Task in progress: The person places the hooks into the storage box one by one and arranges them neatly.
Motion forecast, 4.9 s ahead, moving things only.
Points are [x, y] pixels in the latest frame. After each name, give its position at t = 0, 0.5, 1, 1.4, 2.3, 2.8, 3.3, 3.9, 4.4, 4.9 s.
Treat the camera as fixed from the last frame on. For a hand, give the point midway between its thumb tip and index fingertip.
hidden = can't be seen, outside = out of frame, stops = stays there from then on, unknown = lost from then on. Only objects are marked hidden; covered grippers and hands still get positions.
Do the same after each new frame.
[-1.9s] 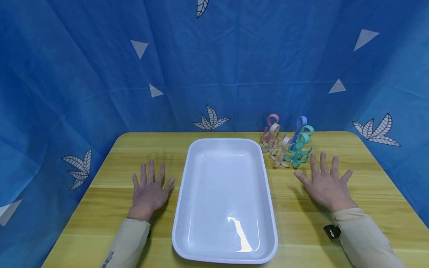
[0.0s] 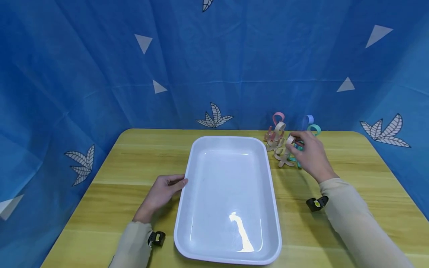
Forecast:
beige plastic hook: [286, 151] [285, 150] [287, 143] [283, 140] [252, 143] [235, 148] [221, 149] [215, 153] stops
right hand: [289, 139] [289, 137] [290, 129] [286, 127] [252, 131] [232, 137] [217, 137] [212, 143] [214, 140] [234, 132]

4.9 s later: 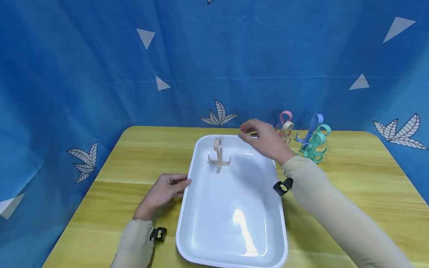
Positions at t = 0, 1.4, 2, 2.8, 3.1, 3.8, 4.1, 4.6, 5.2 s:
green plastic hook: [312, 149] [312, 149] [309, 153] [310, 151] [309, 149] [308, 146] [297, 145] [275, 139] [258, 146]
right hand: [239, 132] [318, 131] [320, 135] [322, 133] [322, 130] [316, 129] [305, 128] [282, 123] [260, 131]

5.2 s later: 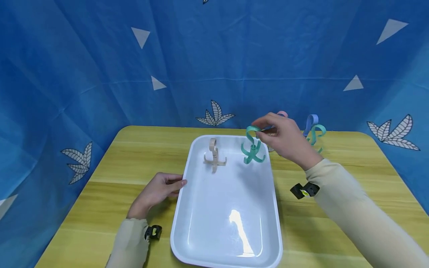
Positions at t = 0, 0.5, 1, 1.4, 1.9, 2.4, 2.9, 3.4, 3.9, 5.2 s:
green plastic hook: [253, 147] [244, 153] [244, 158] stops
right hand: [255, 131] [246, 139] [246, 143] [252, 138] [272, 133] [288, 130] [307, 124] [318, 121] [319, 123] [322, 128]

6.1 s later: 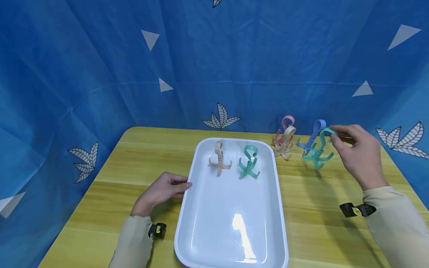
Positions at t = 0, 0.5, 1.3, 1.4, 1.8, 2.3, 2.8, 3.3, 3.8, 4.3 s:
green plastic hook: [321, 149] [315, 150] [292, 160] [288, 161] [274, 167] [256, 174] [237, 175] [226, 179] [222, 183] [222, 185]
right hand: [331, 131] [324, 132] [301, 144] [297, 145] [279, 153] [258, 158] [238, 161] [225, 167] [220, 171] [220, 171]

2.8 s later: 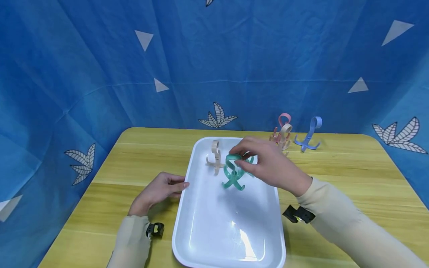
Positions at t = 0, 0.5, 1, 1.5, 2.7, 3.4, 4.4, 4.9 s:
green plastic hook: [233, 173] [223, 178] [218, 182] stops
right hand: [234, 159] [221, 165] [216, 169] [216, 170] [250, 151] [272, 141] [290, 127] [288, 124]

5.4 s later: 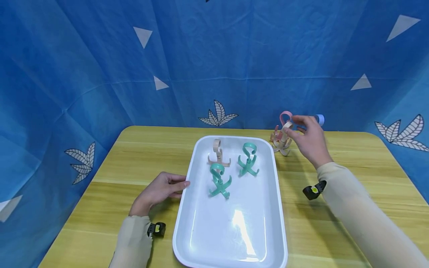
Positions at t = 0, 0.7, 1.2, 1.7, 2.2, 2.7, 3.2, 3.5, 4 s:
beige plastic hook: [284, 139] [283, 139] [284, 139] [286, 139] [294, 138] [295, 139] [283, 150] [273, 158] [262, 171]
right hand: [288, 123] [287, 125] [288, 125] [293, 124] [303, 123] [303, 125] [291, 136] [280, 146] [266, 157]

